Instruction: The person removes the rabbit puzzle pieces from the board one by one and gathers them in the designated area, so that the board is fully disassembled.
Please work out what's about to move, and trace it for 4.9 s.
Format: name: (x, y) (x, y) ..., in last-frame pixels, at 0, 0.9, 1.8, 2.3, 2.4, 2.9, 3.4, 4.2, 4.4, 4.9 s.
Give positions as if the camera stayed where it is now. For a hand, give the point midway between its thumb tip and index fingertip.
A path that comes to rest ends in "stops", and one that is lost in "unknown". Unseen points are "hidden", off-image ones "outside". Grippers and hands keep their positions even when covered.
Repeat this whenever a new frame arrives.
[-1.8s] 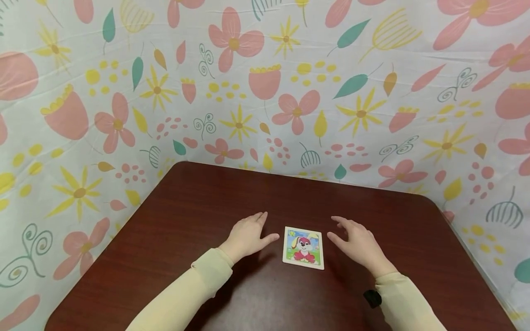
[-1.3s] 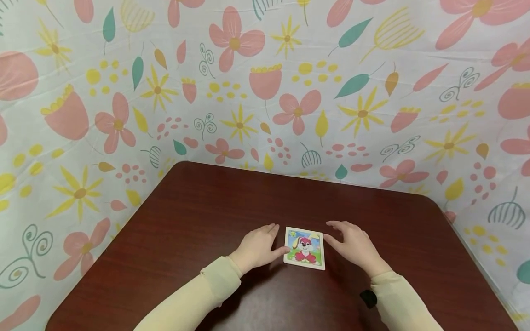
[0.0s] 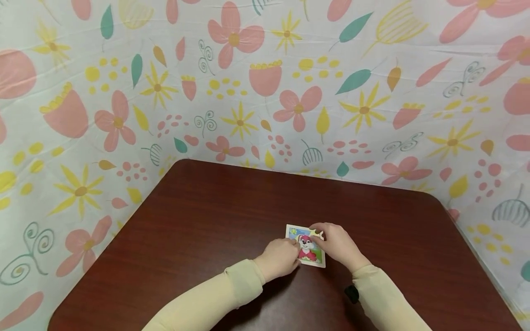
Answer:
right hand: (319, 235) (312, 231) (301, 230) stops

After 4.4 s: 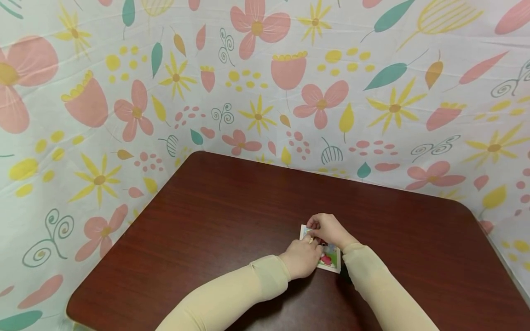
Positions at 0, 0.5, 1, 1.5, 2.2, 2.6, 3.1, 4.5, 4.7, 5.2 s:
blue puzzle piece with green-yellow patch: (311, 231) (313, 231) (316, 230) (319, 232) (347, 242) (349, 243) (349, 243) (345, 245) stops
right hand: (317, 231) (317, 231) (319, 227) (328, 225) (356, 235) (358, 238) (357, 237) (334, 229) (327, 232) (323, 239)

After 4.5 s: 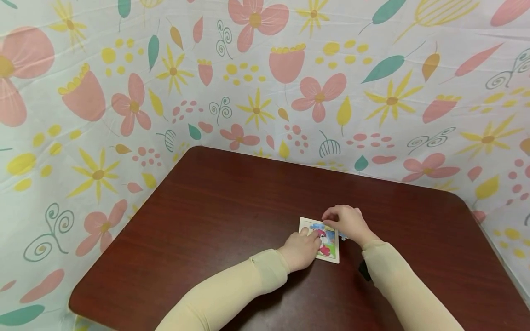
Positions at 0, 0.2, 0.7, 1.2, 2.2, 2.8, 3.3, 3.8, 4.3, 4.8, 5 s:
blue and pink puzzle piece: (318, 228) (318, 228) (317, 226) (317, 226) (318, 225) (317, 226) (318, 225) (321, 227) (326, 225) (337, 229) (342, 229)
right hand: (332, 222) (326, 225) (322, 231) (323, 229) (322, 228) (324, 225) (325, 223) (327, 222) (332, 219) (344, 223) (347, 224)

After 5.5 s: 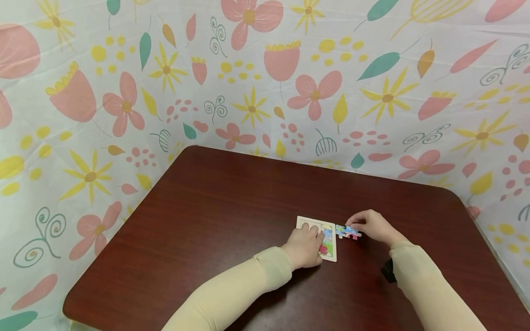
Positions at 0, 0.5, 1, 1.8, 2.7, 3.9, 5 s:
blue and pink puzzle piece: (352, 232) (363, 235) (364, 236) (364, 237) hidden hidden hidden
right hand: (357, 226) (368, 230) (369, 231) (369, 231) (347, 223) (333, 231) (334, 234)

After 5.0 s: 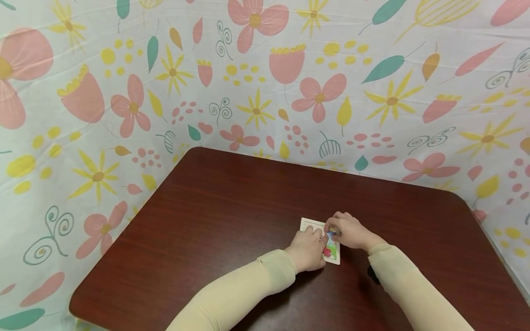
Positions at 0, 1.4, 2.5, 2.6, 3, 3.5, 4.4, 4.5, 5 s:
blue puzzle piece with yellow corner: (332, 233) (332, 231) (358, 234) (362, 235) (375, 239) (386, 244) stops
right hand: (338, 236) (338, 226) (364, 229) (368, 230) (383, 235) (393, 239) (390, 238) (389, 237) (369, 225)

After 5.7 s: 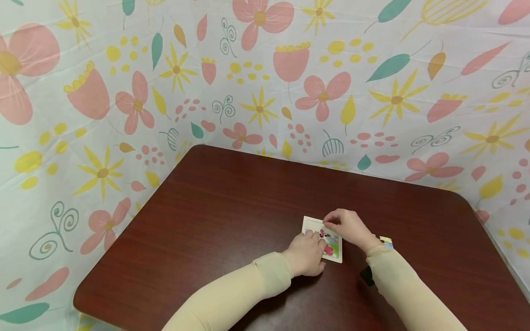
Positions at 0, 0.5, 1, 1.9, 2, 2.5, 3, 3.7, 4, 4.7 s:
blue puzzle piece with rabbit ear: (312, 233) (312, 233) (312, 233) (310, 232) (309, 232) (310, 231) (312, 231) (322, 231) (329, 232) (350, 247)
left hand: (331, 255) (335, 257) (336, 261) (334, 263) (334, 263) (334, 265) (334, 264) (333, 264) (333, 261) (329, 254)
right hand: (333, 224) (321, 229) (317, 230) (318, 231) (318, 231) (318, 231) (317, 228) (330, 225) (336, 227) (356, 241)

